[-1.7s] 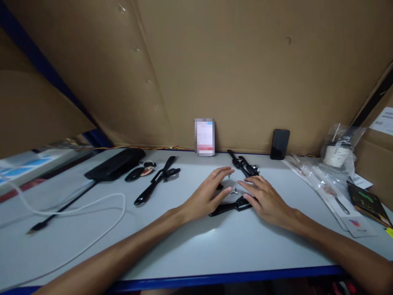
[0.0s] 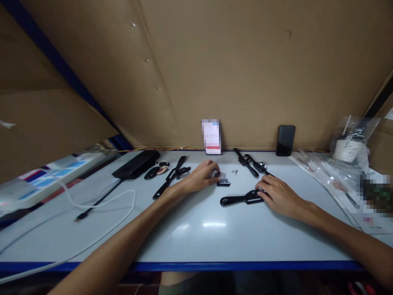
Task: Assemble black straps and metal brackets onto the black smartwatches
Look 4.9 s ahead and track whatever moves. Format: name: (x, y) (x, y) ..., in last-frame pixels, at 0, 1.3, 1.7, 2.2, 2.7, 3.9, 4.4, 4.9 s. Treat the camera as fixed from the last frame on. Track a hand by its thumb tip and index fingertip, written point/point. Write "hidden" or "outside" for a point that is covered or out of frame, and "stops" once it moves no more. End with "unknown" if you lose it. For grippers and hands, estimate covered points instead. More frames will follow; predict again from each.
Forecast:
slotted silver metal plate: (216, 175) (251, 184) (255, 190) (261, 178) (260, 182) (261, 180) (263, 189) (258, 196)
left hand: (221, 178)/(220, 173) (252, 190)/(247, 188) (247, 191)/(252, 194) (242, 187)/(248, 181) (244, 201)/(246, 194) (245, 199)/(248, 199) stops
right hand: (260, 191)/(257, 193) (254, 187)/(256, 188) (265, 190)/(258, 192) (256, 184)/(257, 181) (262, 175)/(260, 179) (266, 182)/(261, 173) (263, 182)/(259, 183) (263, 186)/(255, 187)

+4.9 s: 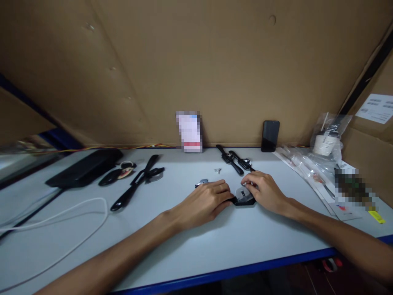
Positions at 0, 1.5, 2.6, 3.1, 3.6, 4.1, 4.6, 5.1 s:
black metal cap bracket: (202, 183) (202, 183) (236, 194) (244, 199) stops
left hand: (231, 201)/(234, 200) (215, 175)/(217, 178) (234, 195)/(232, 193) (225, 185)/(229, 184) (228, 192)/(233, 194) (231, 203)/(236, 199) (231, 200)/(236, 202) (231, 199)/(235, 201)
right hand: (248, 184)/(240, 185) (244, 193)/(244, 195) (240, 192)/(242, 198) (252, 177)/(251, 180) (250, 180)/(249, 184) (248, 188)/(248, 194) (247, 188)/(247, 194) (251, 188)/(248, 194)

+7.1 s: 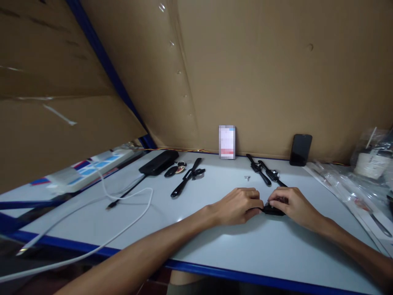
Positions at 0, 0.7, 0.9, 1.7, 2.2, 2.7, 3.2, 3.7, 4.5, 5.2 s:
right hand: (270, 203)/(269, 208) (266, 202)/(269, 204) (271, 206)/(268, 204) (270, 204)/(270, 204) (270, 199)/(272, 205) (269, 199)/(274, 210) (273, 189)/(278, 205) (276, 184)/(286, 203) (269, 195)/(272, 208) (270, 192)/(282, 212)

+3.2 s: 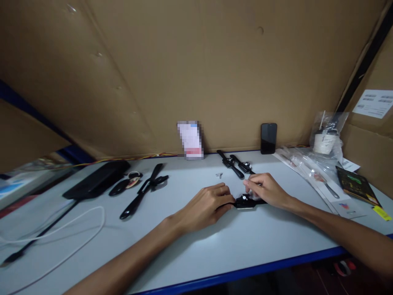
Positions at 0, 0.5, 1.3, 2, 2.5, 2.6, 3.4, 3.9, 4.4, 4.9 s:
right hand: (242, 181)/(250, 196) (245, 176)/(257, 192) (241, 187)/(246, 200) (241, 185)/(254, 201) (242, 183)/(238, 186) (243, 182)/(237, 186) (245, 199)/(244, 200) (246, 201)/(247, 198) (249, 204)/(247, 198) (248, 201)/(253, 198)

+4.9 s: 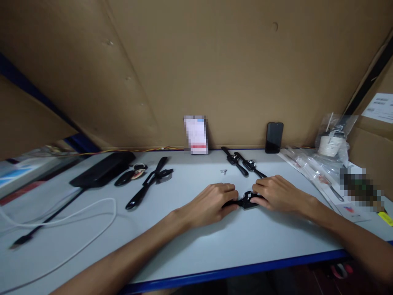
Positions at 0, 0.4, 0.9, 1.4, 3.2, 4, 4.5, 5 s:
black two-handled watch-like body: (249, 202) (248, 201) (248, 202) (249, 202) (244, 204) (257, 177) (260, 184) (274, 175)
black metal cap bracket: (249, 200) (249, 200) (249, 201) (249, 200) (257, 196) hidden hidden hidden
small silver thumbscrew: (249, 196) (249, 196) (250, 196) (249, 196) (256, 192) hidden hidden hidden
black two-handled watch-like body: (150, 179) (150, 179) (150, 179) (150, 179) (150, 179) (157, 172) (195, 183) (220, 192)
black metal cap bracket: (166, 172) (166, 172) (166, 172) (166, 172) (166, 172) hidden hidden (229, 207)
left hand: (237, 204)/(234, 206) (236, 204)/(233, 206) (236, 204)/(233, 206) (236, 204)/(233, 206) (236, 190)/(232, 191) (177, 169)/(171, 163) (212, 176)/(207, 173) (237, 191)/(237, 182)

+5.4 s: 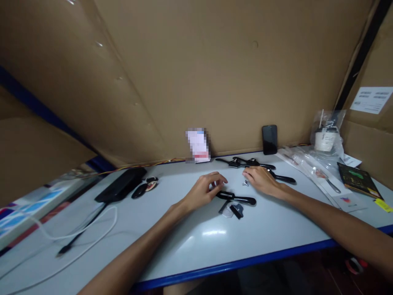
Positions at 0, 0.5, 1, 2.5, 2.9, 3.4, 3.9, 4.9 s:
black two-handled watch-like body: (226, 196) (225, 197) (228, 190) (239, 194) stops
slotted silver metal plate: (226, 210) (223, 212) (229, 208) (238, 195) (236, 196) (240, 198) (236, 199) (237, 198)
black metal cap bracket: (237, 211) (237, 211) (237, 211) (237, 211) (237, 211) (237, 211) (252, 213) (244, 193)
left hand: (224, 184)/(227, 185) (223, 194)/(224, 190) (225, 194)/(222, 192) (233, 199)/(237, 193) (233, 201)/(236, 195) (237, 203)/(238, 195) stops
right hand: (244, 174)/(246, 181) (227, 221)/(229, 212) (236, 215)/(232, 204) (242, 186)/(236, 188) (243, 187)/(237, 191) (246, 187)/(241, 191) (251, 212)/(249, 212) (243, 187)/(238, 187)

